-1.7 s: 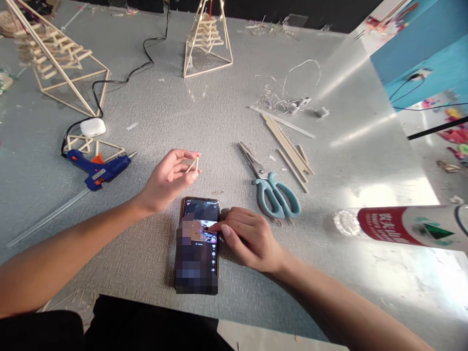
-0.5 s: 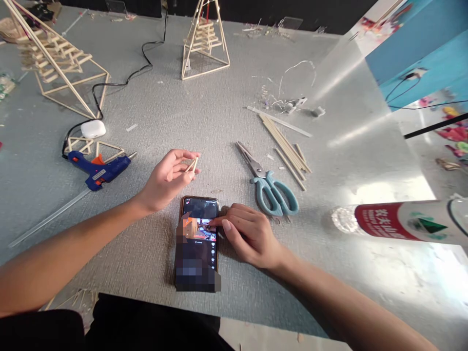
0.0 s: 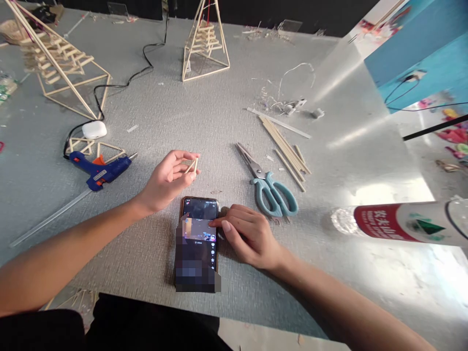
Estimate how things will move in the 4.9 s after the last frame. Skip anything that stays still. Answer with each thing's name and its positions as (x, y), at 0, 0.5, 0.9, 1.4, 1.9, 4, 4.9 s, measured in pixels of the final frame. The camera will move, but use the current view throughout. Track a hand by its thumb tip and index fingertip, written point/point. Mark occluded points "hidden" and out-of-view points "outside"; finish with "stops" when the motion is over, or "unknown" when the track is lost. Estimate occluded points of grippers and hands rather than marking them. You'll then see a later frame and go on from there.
small wooden stick triangle: (191, 166) (191, 166) (190, 166) (192, 166) (191, 165) (189, 168) (181, 166)
left hand: (196, 174)/(194, 163) (195, 175)/(193, 163) (196, 175)/(193, 163) (196, 175)/(194, 163) (195, 175)/(194, 163) (199, 181)/(190, 159) (181, 156)/(187, 154)

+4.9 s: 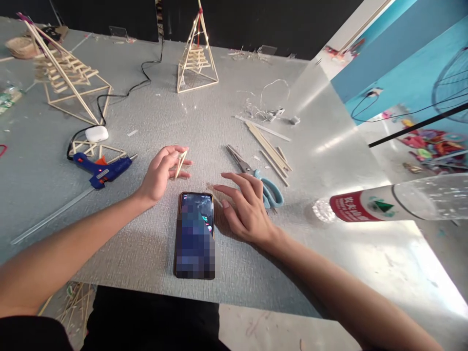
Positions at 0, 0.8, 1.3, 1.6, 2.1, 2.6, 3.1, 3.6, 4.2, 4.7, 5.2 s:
small wooden stick triangle: (180, 163) (198, 157) (192, 165) (191, 165) (191, 165) (191, 165) (190, 159) (188, 162) (192, 169) (192, 172) (193, 174)
left hand: (180, 153)/(184, 153) (188, 167)/(197, 153) (188, 171)/(195, 171) (190, 175)/(196, 169) (187, 173)/(194, 175) (189, 173)/(194, 176) (186, 172)/(198, 156) (184, 165)/(195, 159) (190, 165)/(194, 163) (193, 170)/(196, 167) (193, 173)/(198, 169)
right hand: (226, 203)/(215, 189) (224, 204)/(215, 191) (224, 205)/(214, 192) (223, 205)/(213, 193) (234, 250)/(217, 246) (236, 251)/(214, 245) (234, 235)/(213, 228) (236, 232)/(216, 227) stops

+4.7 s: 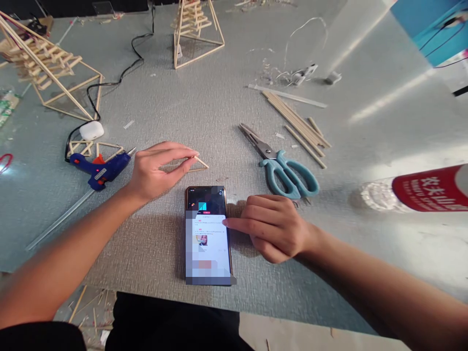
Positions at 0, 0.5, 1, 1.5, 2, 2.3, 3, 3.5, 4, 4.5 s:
right hand: (253, 233)/(227, 227) (252, 232)/(228, 227) (243, 273)/(214, 264) (238, 273)/(212, 262) (238, 271)/(213, 261) (241, 270)/(217, 262) (241, 259)/(217, 256) (239, 256)/(215, 252) (239, 228)/(215, 217) (235, 234)/(212, 223)

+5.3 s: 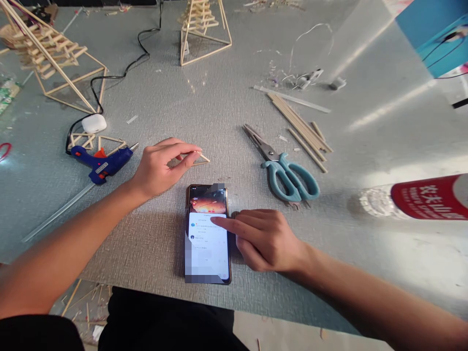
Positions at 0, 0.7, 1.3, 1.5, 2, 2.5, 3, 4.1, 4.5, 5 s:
small wooden stick triangle: (195, 159) (197, 163) (196, 162) (196, 162) (196, 162) (196, 162) (196, 163) (199, 170) (197, 166) (198, 165)
left hand: (197, 156)/(200, 154) (200, 160)/(201, 157) (200, 160)/(202, 157) (198, 159)/(201, 154) (198, 159)/(202, 157) (197, 159)/(202, 156) (198, 159)/(202, 156) (197, 160)/(195, 163) (197, 160)/(197, 161) (198, 161)/(201, 156)
right hand: (240, 233)/(215, 223) (248, 224)/(220, 213) (233, 241)/(207, 228) (238, 235)/(211, 222) (244, 220)/(219, 208) (243, 220)/(219, 210) (238, 244)/(211, 237) (246, 241)/(222, 243) stops

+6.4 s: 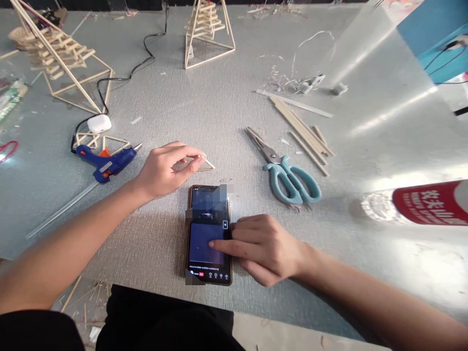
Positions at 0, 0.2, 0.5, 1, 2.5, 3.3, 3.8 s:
small wooden stick triangle: (201, 164) (199, 160) (199, 162) (199, 162) (199, 163) (179, 157) (186, 161)
black smartphone: (209, 234) (209, 234) (209, 234) (209, 234) (209, 234) (197, 235) (194, 231)
left hand: (202, 162)/(204, 160) (200, 160)/(203, 158) (200, 160)/(203, 158) (201, 160)/(204, 158) (205, 165)/(208, 164) (191, 157)/(197, 154) (197, 168)/(200, 161)
right hand: (239, 256)/(211, 248) (240, 258)/(212, 249) (239, 258)/(212, 248) (239, 255)/(212, 248) (247, 233)/(220, 229) (222, 261)/(250, 226) (179, 260)/(234, 248)

